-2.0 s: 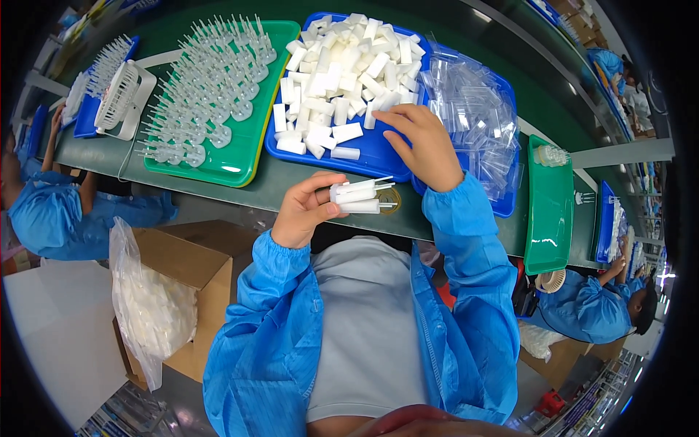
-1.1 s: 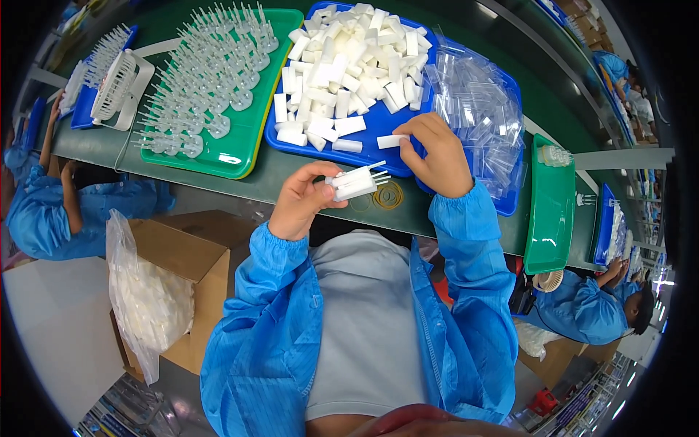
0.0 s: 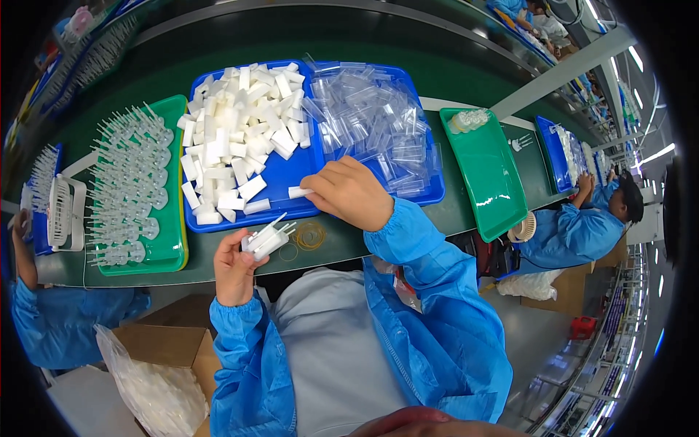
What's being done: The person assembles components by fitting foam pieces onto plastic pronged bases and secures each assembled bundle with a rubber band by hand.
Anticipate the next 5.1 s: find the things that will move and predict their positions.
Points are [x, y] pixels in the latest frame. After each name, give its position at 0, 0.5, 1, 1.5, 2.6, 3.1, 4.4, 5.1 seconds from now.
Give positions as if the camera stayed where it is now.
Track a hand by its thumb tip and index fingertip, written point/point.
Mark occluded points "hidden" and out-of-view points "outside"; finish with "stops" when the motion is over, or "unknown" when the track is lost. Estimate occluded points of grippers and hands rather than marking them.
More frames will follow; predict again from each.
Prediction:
clear plastic pronged base with foam pieces: [263, 240] [275, 240] [280, 241] [285, 245] [279, 246] [274, 238] [277, 240] [283, 242]
white foam piece: [300, 191] [308, 209] [295, 222] [290, 228] [277, 241] hidden hidden hidden
white foam piece: hidden hidden hidden hidden hidden [262, 186] [289, 218] [283, 234]
left hand: [248, 254]/[244, 230] [261, 254]/[253, 231] [271, 260]/[259, 238] [277, 262]/[263, 241] [270, 263]/[261, 231] [255, 251]/[255, 225] [272, 258]/[256, 230] [273, 258]/[265, 226]
right hand: [316, 197]/[312, 190] [334, 210]/[317, 202] [322, 220]/[305, 214] [319, 226]/[303, 222] [288, 195]/[270, 184] [281, 188]/[268, 181] [317, 211]/[303, 207] [306, 187]/[289, 177]

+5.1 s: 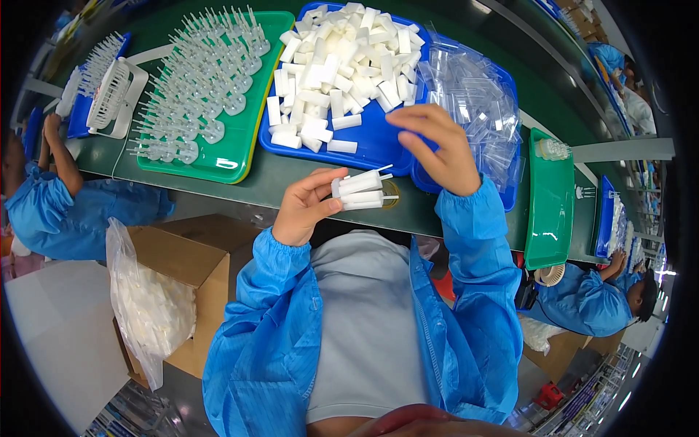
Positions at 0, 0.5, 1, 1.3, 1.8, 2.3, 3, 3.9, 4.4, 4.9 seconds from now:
clear plastic pronged base with foam pieces: [356, 191] [350, 193] [346, 184] [347, 180] [353, 185] [356, 190] [362, 197] [357, 190] [358, 192] [360, 200]
white foam piece: hidden [375, 99] [383, 119] [409, 139] [400, 165] [389, 173] [375, 182] [360, 192] hidden hidden
clear plastic sleeve: hidden hidden hidden hidden hidden hidden hidden [451, 118] [434, 163] [391, 186]
left hand: [340, 203]/[342, 168] [332, 206]/[336, 174] [326, 197]/[330, 168] [325, 190]/[331, 162] [336, 196]/[336, 165] [343, 205]/[340, 171] [348, 212]/[345, 177] [338, 200]/[344, 169] [342, 205]/[347, 168] [351, 209]/[356, 181]
right hand: [405, 145]/[394, 128] [385, 108]/[390, 106] [391, 130]/[395, 120] [415, 154]/[417, 138] [421, 174]/[414, 162] [414, 185]/[400, 172] [402, 193]/[388, 181] [447, 123]/[453, 106] [445, 168]/[441, 152] [402, 196]/[392, 166]

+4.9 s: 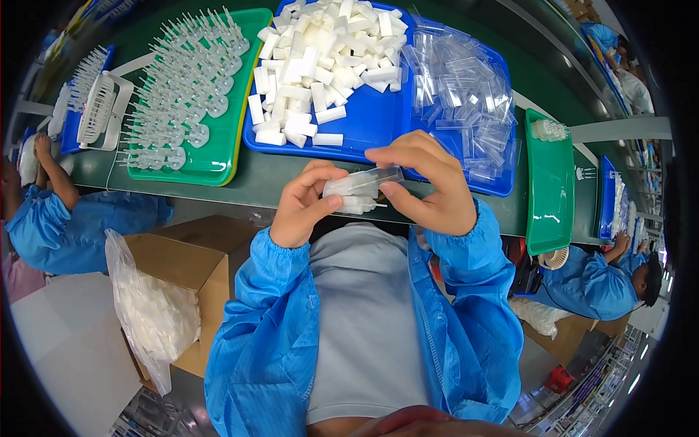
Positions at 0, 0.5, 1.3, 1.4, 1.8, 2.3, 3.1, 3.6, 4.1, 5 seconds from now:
clear plastic pronged base with foam pieces: [348, 193] [352, 197] [351, 196] [350, 196] [349, 194] [349, 200] [343, 208] [347, 194] [350, 186] [353, 190]
clear plastic sleeve: [376, 178] [372, 189] [380, 186] [379, 186] [373, 190] [369, 198] [346, 194] [352, 210] hidden hidden
clear plastic sleeve: hidden hidden hidden hidden hidden [433, 145] [433, 145] [433, 145] [420, 158] [382, 182]
left hand: [340, 204]/[343, 174] [352, 209]/[349, 183] [351, 208]/[347, 184] [351, 207]/[348, 184] [347, 204]/[347, 183] [354, 201]/[353, 188] [308, 189]/[332, 174] [322, 188]/[336, 181] [333, 190]/[340, 163] [352, 205]/[348, 179]
right hand: [389, 187]/[375, 158] [380, 197]/[368, 167] [393, 190]/[390, 174] [396, 193]/[390, 178] [390, 203]/[384, 185] [383, 211]/[386, 193] [365, 207]/[361, 188] [441, 148]/[444, 133] [425, 168]/[428, 149] [389, 193]/[388, 161]

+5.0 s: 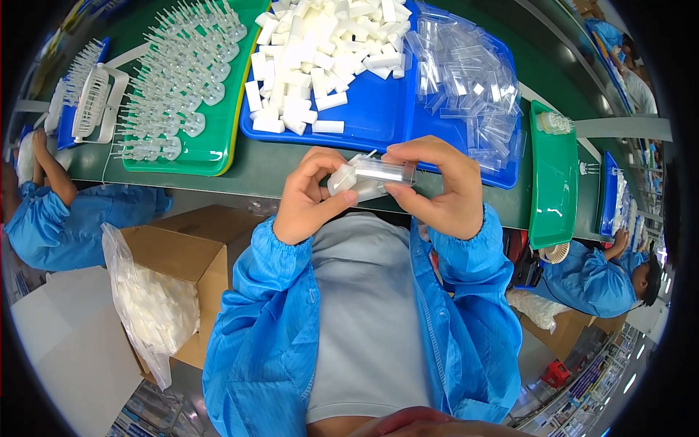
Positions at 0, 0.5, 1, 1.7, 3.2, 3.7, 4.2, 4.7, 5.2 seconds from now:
clear plastic pronged base with foam pieces: [354, 179] [355, 183] [357, 185] [353, 186] [345, 192] [346, 194] [351, 193] [358, 186] [360, 181]
clear plastic sleeve: [386, 172] [392, 163] [395, 164] [385, 178] [375, 180] [350, 179] [356, 200] [362, 200] [365, 193]
left hand: [353, 195]/[349, 168] [349, 192]/[351, 169] [351, 194]/[359, 170] [355, 196]/[360, 167] [345, 190]/[347, 163] [313, 174]/[338, 160] [321, 169]/[341, 169] [335, 177]/[352, 162] [342, 187]/[356, 157]
right hand: [392, 183]/[392, 150] [406, 175]/[400, 151] [417, 178]/[408, 167] [401, 188]/[391, 171] [394, 192]/[392, 172] [375, 189]/[374, 172] [385, 190]/[374, 176] [441, 118]/[436, 100] [422, 144]/[421, 129]

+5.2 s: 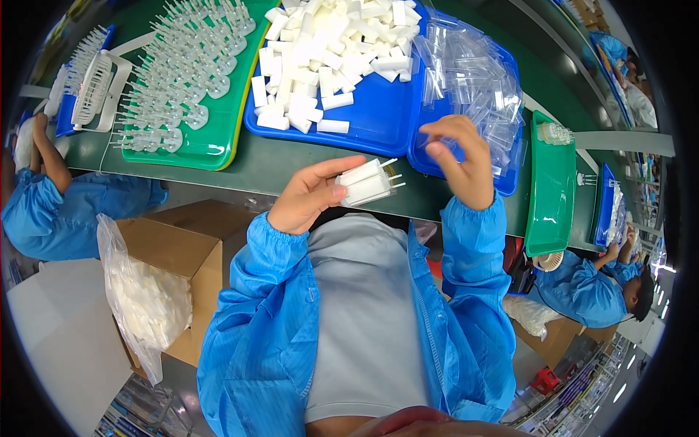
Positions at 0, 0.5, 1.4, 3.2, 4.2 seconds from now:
clear plastic pronged base with foam pieces: [364, 182] [364, 186] [361, 188] [353, 191] [352, 183]
clear plastic sleeve: [433, 140] [408, 170] [385, 180] [380, 189] [392, 179]
left hand: [345, 187]/[360, 158] [348, 188]/[360, 163] [365, 207]/[363, 179] [360, 195]/[363, 182] [328, 175]/[345, 154]
right hand: [427, 149]/[427, 133] [410, 177]/[404, 162] [392, 190]/[382, 165] [394, 205]/[389, 186] [405, 189]/[403, 173]

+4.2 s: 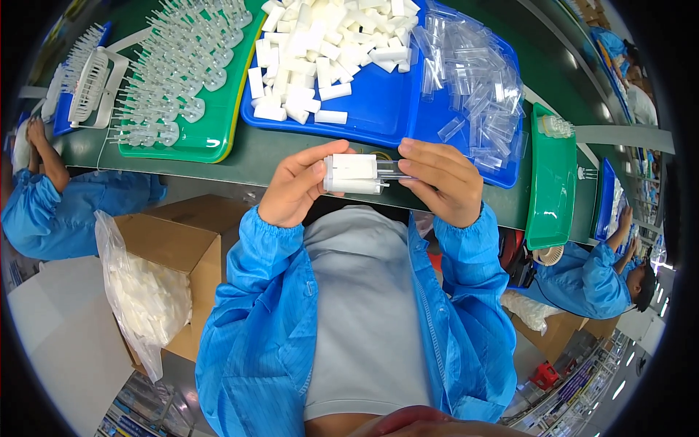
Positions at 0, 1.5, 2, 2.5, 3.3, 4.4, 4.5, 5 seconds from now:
clear plastic pronged base with foam pieces: [351, 174] [360, 176] [359, 178] [359, 182] [358, 182] [357, 191] [355, 194] [337, 193]
clear plastic sleeve: [391, 169] [413, 159] [387, 173] [384, 177] [389, 177] [383, 189] [383, 191] [375, 189]
left hand: [325, 166]/[342, 144] [357, 196]/[354, 157] [362, 194]/[360, 164] [363, 196]/[358, 170] [363, 196]/[360, 170] [364, 194]/[361, 181] [361, 194]/[359, 179] [302, 172]/[335, 160]
right hand: [405, 180]/[402, 163] [423, 169]/[416, 145] [392, 182]/[382, 163] [396, 190]/[385, 168] [398, 190]/[394, 172] [396, 203]/[396, 189] [397, 204]/[395, 189] [398, 197]/[388, 180]

